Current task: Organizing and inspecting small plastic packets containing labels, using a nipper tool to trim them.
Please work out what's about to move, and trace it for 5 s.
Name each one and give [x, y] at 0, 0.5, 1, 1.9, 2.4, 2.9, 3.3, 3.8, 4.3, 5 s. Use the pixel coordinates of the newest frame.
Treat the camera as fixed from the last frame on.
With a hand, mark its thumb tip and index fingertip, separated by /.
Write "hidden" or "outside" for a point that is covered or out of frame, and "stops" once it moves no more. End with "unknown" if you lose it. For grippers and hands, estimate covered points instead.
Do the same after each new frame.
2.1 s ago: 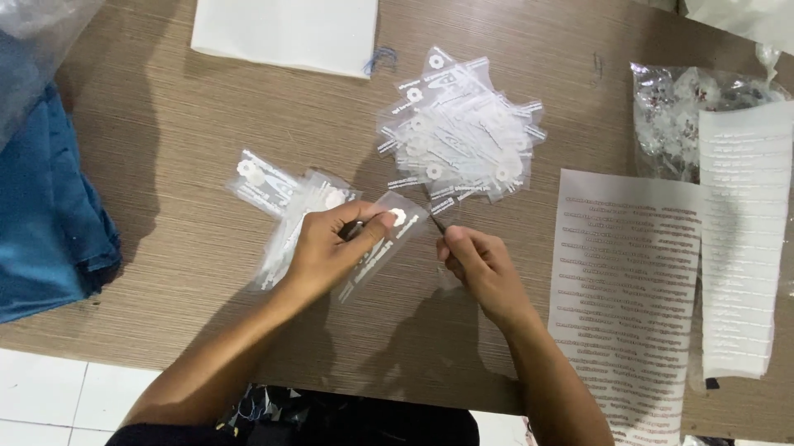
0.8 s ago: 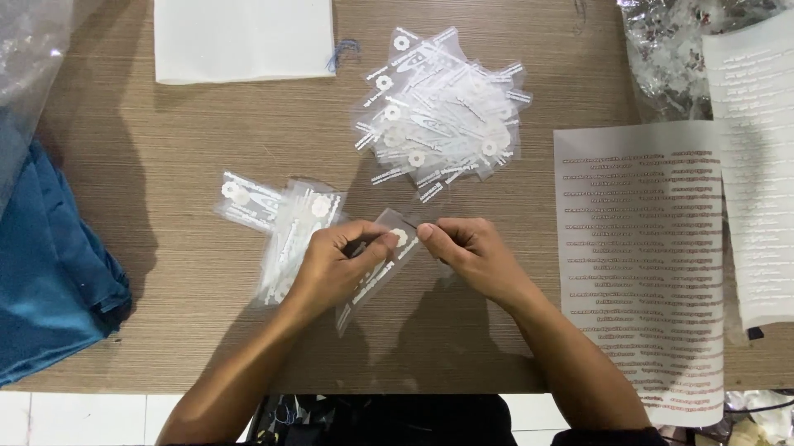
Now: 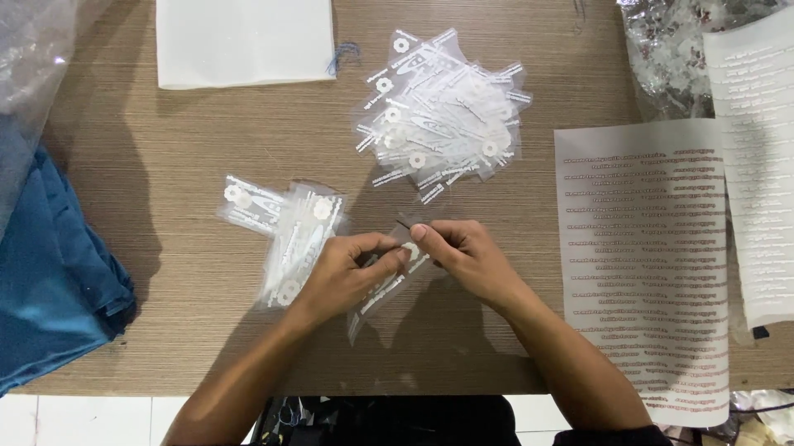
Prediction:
blue-handled thread nipper: [407, 225] [438, 207] [444, 229] [497, 190] [485, 198] [490, 200] [477, 211] [469, 213] [466, 214] [458, 218]
clear label with white print: [390, 273] [373, 242] [387, 230] [397, 210] [405, 207] [413, 211] [404, 228] [384, 216] [385, 214] [389, 219]
left hand: [410, 255]/[411, 255] [372, 210]/[382, 208] [373, 210]/[375, 197] [373, 221]/[359, 206] [380, 227]/[373, 206] [393, 242]/[387, 219] [401, 261]/[403, 249] [391, 235]/[392, 226] [389, 235]/[390, 228] [384, 236]/[386, 235]
right hand: [414, 228]/[429, 265] [430, 222]/[434, 246] [413, 242]/[414, 240] [446, 205]/[461, 199] [441, 212]/[451, 205] [450, 210]/[452, 202] [432, 215]/[437, 198] [430, 216]/[431, 204] [433, 216]/[429, 214] [430, 216]/[425, 224]

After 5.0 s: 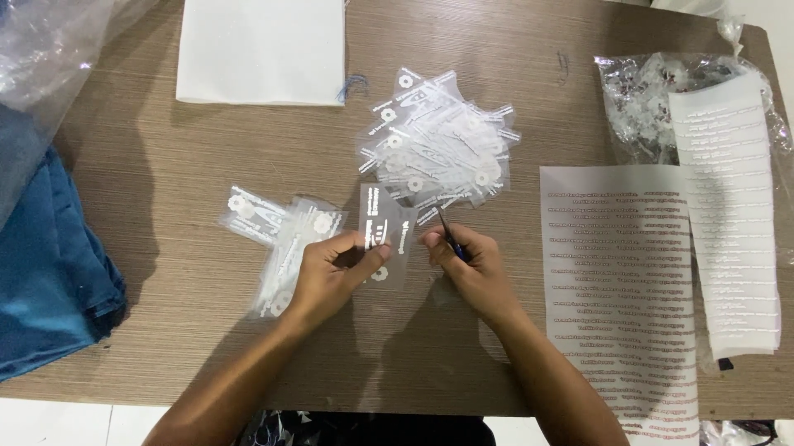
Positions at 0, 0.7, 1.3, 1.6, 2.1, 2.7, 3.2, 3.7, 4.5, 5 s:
blue-handled thread nipper: [452, 238] [448, 241] [450, 244] [452, 240] [446, 250] [448, 250] [445, 249] [441, 254] [432, 260] [441, 246]
clear label with white print: [386, 237] [385, 239] [387, 242] [387, 234] [390, 233] [397, 224] [390, 234] [379, 240] [374, 243] [390, 231]
left hand: [380, 252]/[382, 251] [391, 249]/[395, 242] [397, 253]/[399, 242] [398, 254]/[399, 245] [397, 258]/[399, 247] [400, 258]/[399, 249] [390, 255]/[389, 247] [384, 242]/[384, 235] stops
right hand: [426, 235]/[421, 242] [425, 240]/[419, 249] [427, 243]/[426, 258] [432, 237]/[424, 262] [413, 254]/[415, 256] [414, 254]/[415, 252] [409, 259]/[409, 248] [407, 264]/[407, 254] [406, 275]/[405, 266] [412, 256]/[413, 250]

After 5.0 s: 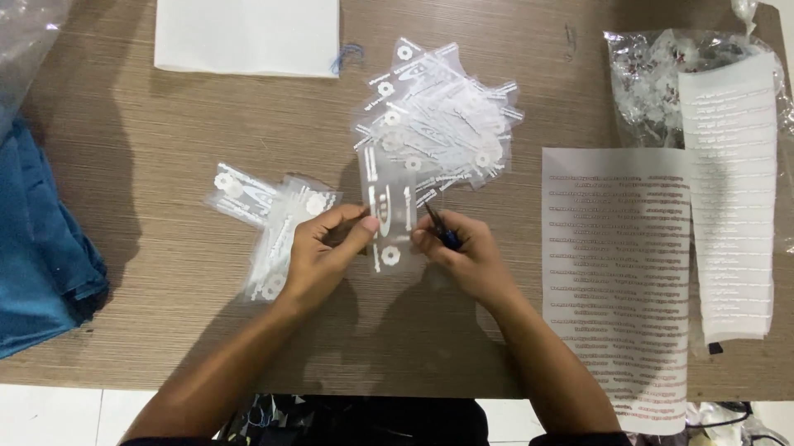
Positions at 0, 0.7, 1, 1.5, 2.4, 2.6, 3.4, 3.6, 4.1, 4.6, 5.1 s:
blue-handled thread nipper: [442, 228] [479, 197] [475, 201] [476, 201] [475, 202] [475, 201] [472, 207] [455, 219] [414, 187] [393, 203] [388, 225]
clear label with yellow and blue logos: hidden [295, 234] [295, 234] [295, 234] [280, 230] [281, 224] [268, 208] [282, 223] [326, 215] [338, 264] [344, 274]
left hand: [377, 221]/[379, 218] [310, 254]/[272, 202] [319, 276]/[283, 231] [308, 261]/[283, 221] [298, 269]/[258, 193] [285, 255]/[257, 189] [242, 224]/[237, 186] [253, 223]/[242, 185] [299, 221]/[292, 185] [280, 225]/[320, 203] [318, 274]/[340, 203]
right hand: [411, 238]/[412, 232] [451, 200]/[455, 194] [449, 200]/[453, 194] [449, 202]/[454, 195] [446, 208]/[451, 197] [446, 208]/[451, 197] [445, 208]/[447, 200] [425, 221]/[426, 211] [374, 203]/[381, 168] [355, 220]/[363, 203] [350, 229]/[362, 226]

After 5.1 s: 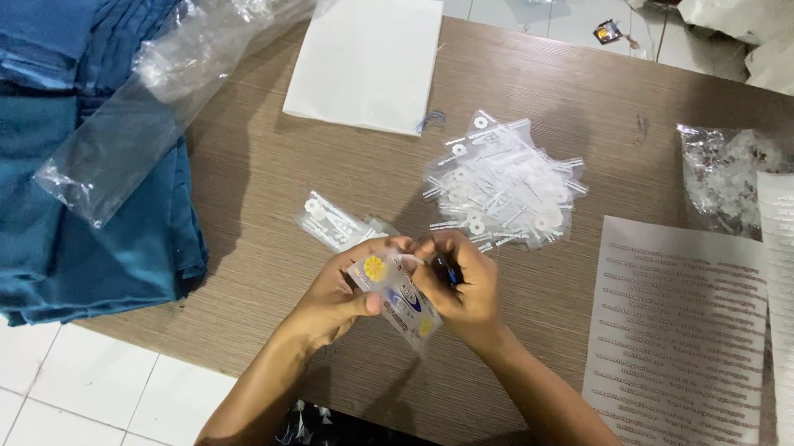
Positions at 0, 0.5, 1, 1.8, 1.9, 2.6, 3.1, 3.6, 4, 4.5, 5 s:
blue-handled thread nipper: [447, 268] [504, 237] [533, 226] [432, 335] [450, 339] [456, 265] [478, 295] [478, 295] [476, 302] [471, 298] [471, 278]
clear label with yellow and blue logos: [403, 301] [422, 262] [445, 253] [361, 276] [363, 283] [386, 330] [381, 351] [381, 355] [383, 367] [388, 368] [414, 323]
clear label with yellow and blue logos: [385, 295] [360, 279] [320, 267] stops
left hand: [383, 296]/[408, 242] [356, 268]/[361, 226] [350, 260]/[296, 195] [358, 240]/[381, 212] [365, 253]/[384, 229] [409, 299]/[411, 296] [410, 306]/[413, 306] [412, 309]/[414, 306] [418, 316]/[419, 315] [425, 324]/[434, 318] [418, 294]/[417, 315]
right hand: [413, 265]/[424, 264] [461, 238]/[471, 238] [492, 224]/[498, 222] [400, 342]/[398, 335] [412, 339]/[407, 339] [460, 269]/[452, 304] [444, 288]/[466, 327] [444, 288]/[466, 326] [438, 294]/[458, 329] [435, 297]/[463, 328] [436, 283]/[439, 291]

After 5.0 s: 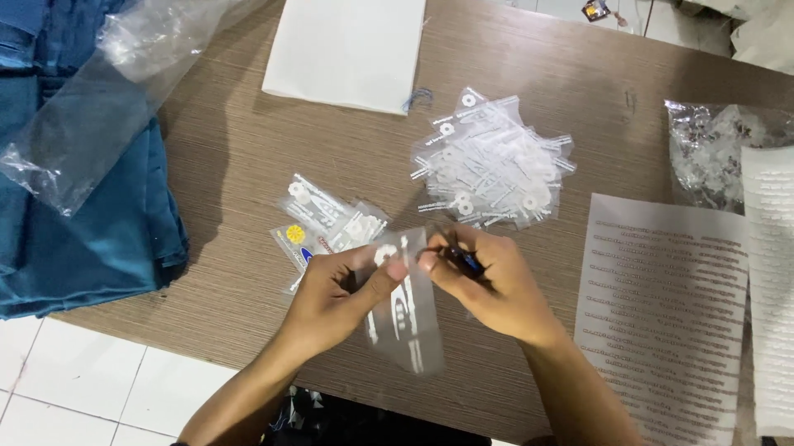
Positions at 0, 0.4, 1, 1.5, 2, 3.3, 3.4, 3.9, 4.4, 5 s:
blue-handled thread nipper: [458, 254] [471, 246] [475, 244] [476, 242] [488, 237] [447, 308] [447, 307] [450, 305] [571, 179] [550, 176]
clear label with yellow and blue logos: [401, 301] [414, 287] [420, 274] [420, 270] [427, 241] [396, 231] [396, 231] [396, 230] [525, 151] [506, 163]
left hand: [404, 271]/[404, 293] [410, 300]/[406, 311] [405, 285]/[395, 317] [415, 303]/[413, 308] [358, 243]/[358, 249] [356, 272]/[351, 256] [355, 273]/[352, 255] [356, 274]/[351, 255] [294, 257]/[306, 263] [434, 290]/[424, 233]
right hand: [423, 260]/[426, 269] [429, 268]/[434, 267] [430, 255]/[446, 275] [432, 247]/[447, 275] [449, 240]/[455, 259] [426, 259]/[423, 260] [425, 259]/[423, 258] [425, 258]/[423, 256] [541, 167]/[540, 163] [526, 173]/[512, 177]

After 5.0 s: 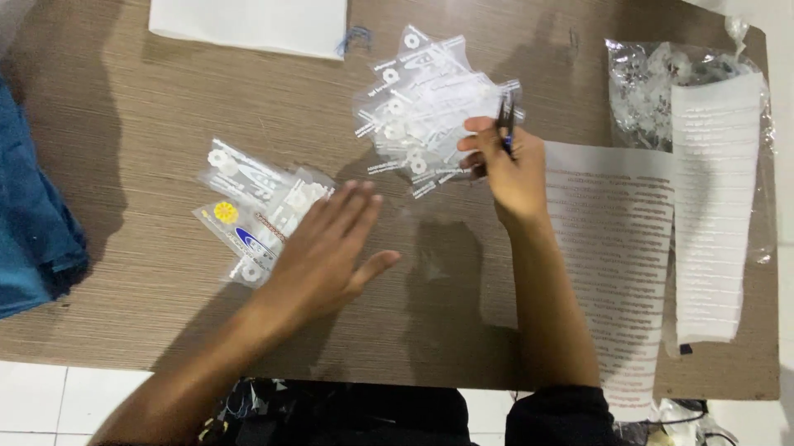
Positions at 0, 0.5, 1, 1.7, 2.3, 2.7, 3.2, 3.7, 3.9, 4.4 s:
blue-handled thread nipper: [506, 124] [449, 238] [451, 251] [438, 280] [404, 388] [340, 326] [292, 275] [304, 335] [307, 343] [300, 394]
clear label with yellow and blue logos: [246, 233] [246, 233] [246, 233] [246, 233] [246, 233] [246, 233] [248, 237] [228, 281] [228, 285] [207, 292]
left hand: [395, 257]/[377, 197] [418, 290]/[424, 251] [395, 241]/[411, 199] [396, 307]/[426, 258] [333, 431]/[368, 408] [204, 262]/[173, 211] [166, 280]/[152, 243] [189, 300]/[238, 232] [195, 284]/[256, 233] [124, 273]/[199, 227]
right hand: [481, 122]/[467, 127] [451, 246]/[437, 201] [453, 261]/[442, 209] [454, 293]/[429, 246] [426, 377]/[376, 360] [311, 332]/[308, 291] [291, 282]/[266, 242] [268, 339]/[252, 299] [270, 348]/[261, 297] [266, 355]/[262, 348]

